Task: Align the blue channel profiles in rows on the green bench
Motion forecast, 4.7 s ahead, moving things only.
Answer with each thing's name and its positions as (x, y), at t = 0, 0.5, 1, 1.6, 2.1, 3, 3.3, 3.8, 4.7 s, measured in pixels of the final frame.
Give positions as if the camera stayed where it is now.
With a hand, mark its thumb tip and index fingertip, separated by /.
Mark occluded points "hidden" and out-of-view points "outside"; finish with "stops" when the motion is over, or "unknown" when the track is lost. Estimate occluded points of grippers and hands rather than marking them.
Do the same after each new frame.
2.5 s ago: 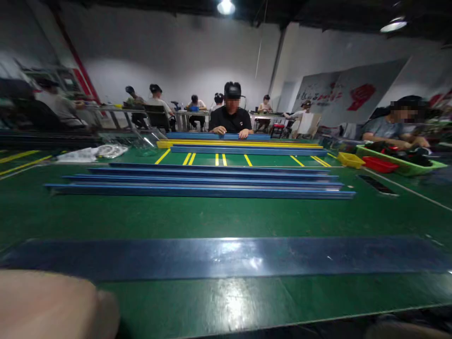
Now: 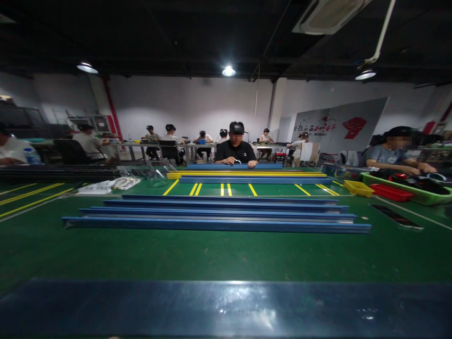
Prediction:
blue channel profile: (215, 223) (215, 223) (215, 223) (223, 224) (218, 226) (216, 224) (217, 224) (211, 228) (176, 237)

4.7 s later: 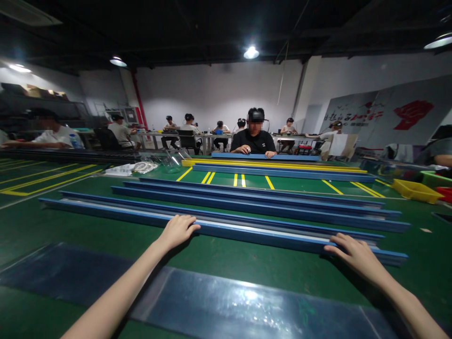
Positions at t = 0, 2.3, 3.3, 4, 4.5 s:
blue channel profile: (185, 223) (150, 217) stops

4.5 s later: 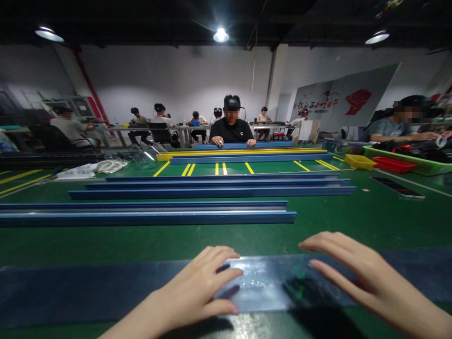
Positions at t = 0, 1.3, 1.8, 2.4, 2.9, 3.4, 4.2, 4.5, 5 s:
clear plastic film strip: (215, 284) (220, 287) (219, 284) (207, 237) (194, 216) (171, 202) (157, 204) (143, 210) (143, 210)
left hand: (240, 314)/(248, 275) (223, 296)/(235, 290) (207, 270)/(213, 270) (180, 236)/(191, 224) (166, 221)/(175, 213) (139, 197)/(141, 193) (142, 202)/(149, 194) (206, 206)/(210, 201) (237, 220)/(237, 211)

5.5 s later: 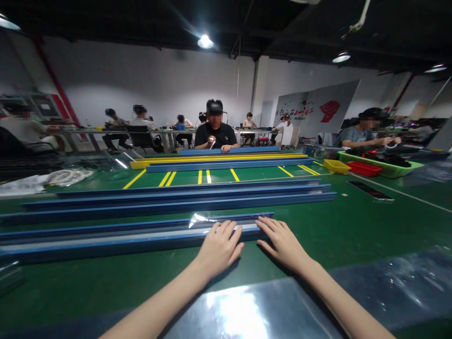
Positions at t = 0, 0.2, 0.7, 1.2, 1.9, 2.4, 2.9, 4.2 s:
clear plastic film strip: (113, 234) (122, 232) (131, 231) (128, 233) stops
left hand: (241, 243)/(241, 228) (238, 246)/(243, 232) (234, 241)/(238, 229) (234, 241)/(237, 227) (236, 246)/(243, 231) (235, 242)/(239, 228) (233, 241)/(236, 226) (228, 235)/(228, 229)
right hand: (260, 240)/(255, 222) (266, 242)/(258, 222) (286, 224)/(281, 215) (277, 234)/(271, 223) (280, 232)/(273, 223) (280, 230)/(274, 222) (278, 234)/(273, 223) (278, 230)/(273, 226)

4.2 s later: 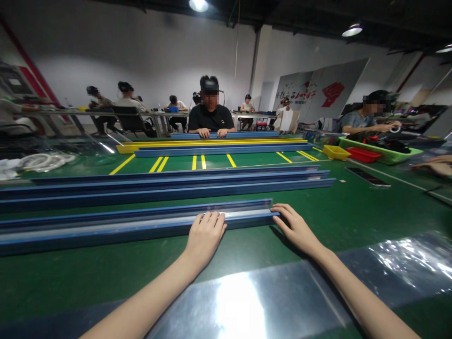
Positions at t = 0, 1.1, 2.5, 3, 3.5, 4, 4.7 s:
blue channel profile: (112, 230) (112, 230) (114, 227) (113, 228) (113, 227) (107, 228) (77, 231)
clear plastic film strip: (112, 225) (113, 223) (114, 224) (113, 224) (113, 224) (107, 225) (75, 228)
left hand: (223, 223)/(223, 217) (224, 223)/(223, 218) (223, 224)/(223, 219) (224, 224)/(221, 222) (224, 224)/(218, 225) (224, 224)/(220, 224) (226, 224)/(223, 220)
right hand: (275, 217)/(270, 213) (273, 220)/(270, 212) (276, 219)/(270, 212) (276, 219)/(270, 213) (276, 221)/(269, 212) (276, 221)/(269, 212) (246, 207)/(248, 214)

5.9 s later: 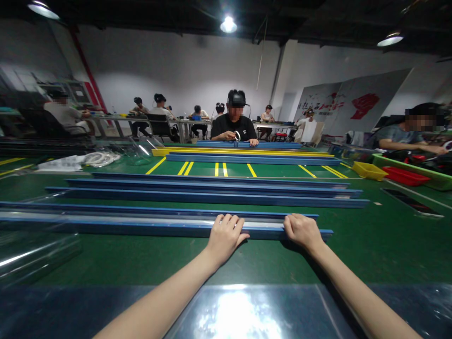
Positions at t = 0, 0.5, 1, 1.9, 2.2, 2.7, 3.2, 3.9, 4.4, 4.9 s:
blue channel profile: (147, 222) (155, 222) (160, 222) (163, 223) (163, 223) (163, 223) (164, 223) (169, 222) (182, 220) (181, 220)
clear plastic film strip: (138, 218) (146, 219) (153, 220) (156, 220) (156, 220) (156, 220) (157, 220) (161, 218) (173, 216) (173, 216)
left hand: (248, 235)/(243, 222) (246, 234)/(238, 227) (246, 234)/(236, 230) (248, 234)/(236, 232) (248, 234)/(236, 232) (248, 234)/(236, 232) (249, 233)/(236, 231) (246, 231)/(243, 219) (242, 230)/(237, 221) (242, 231)/(234, 226)
right hand: (286, 217)/(288, 226) (294, 218)/(296, 228) (291, 221)/(292, 230) (282, 235)/(284, 229) (282, 235)/(283, 229) (283, 235)/(281, 228) (283, 233)/(287, 234) (297, 229)/(300, 232) (319, 229)/(322, 231) (304, 232)/(314, 230)

